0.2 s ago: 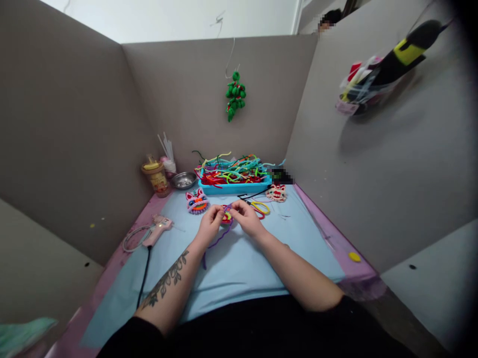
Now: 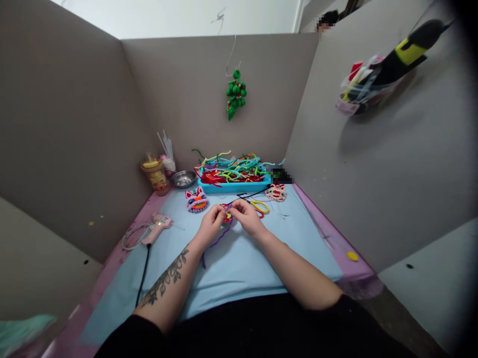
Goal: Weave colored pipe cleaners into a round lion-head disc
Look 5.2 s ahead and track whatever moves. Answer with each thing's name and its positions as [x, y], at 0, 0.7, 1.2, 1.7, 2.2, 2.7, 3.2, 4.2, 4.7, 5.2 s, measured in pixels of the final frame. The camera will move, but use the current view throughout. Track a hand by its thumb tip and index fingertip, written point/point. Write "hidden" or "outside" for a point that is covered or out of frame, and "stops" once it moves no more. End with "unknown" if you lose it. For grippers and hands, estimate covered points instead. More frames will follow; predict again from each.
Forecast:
purple pipe cleaner: [219, 238] [231, 237] [232, 238] [233, 233] hidden hidden hidden hidden [186, 223] [192, 217]
left hand: [226, 211]/[224, 216] [227, 213]/[227, 216] [227, 213]/[225, 219] [227, 213]/[224, 219] [225, 215]/[223, 221] [225, 215]/[226, 217] [226, 217]/[229, 218] [226, 214]/[225, 221] [225, 218]/[227, 219] [225, 220]/[231, 217]
right hand: [229, 209]/[233, 209] [227, 214]/[227, 210] [229, 214]/[228, 214] [230, 215]/[228, 216] [227, 218]/[226, 219] [230, 215]/[228, 216] [229, 219]/[231, 219] [230, 217]/[227, 219] [227, 219]/[229, 220] [231, 221]/[233, 221]

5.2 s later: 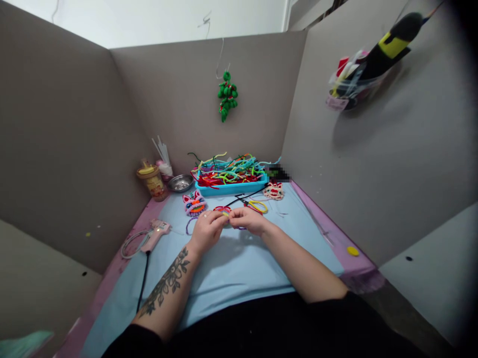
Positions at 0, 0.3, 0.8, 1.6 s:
left hand: [223, 223]/[229, 219] [223, 222]/[229, 219] [223, 221]/[221, 228] [223, 221]/[226, 220]

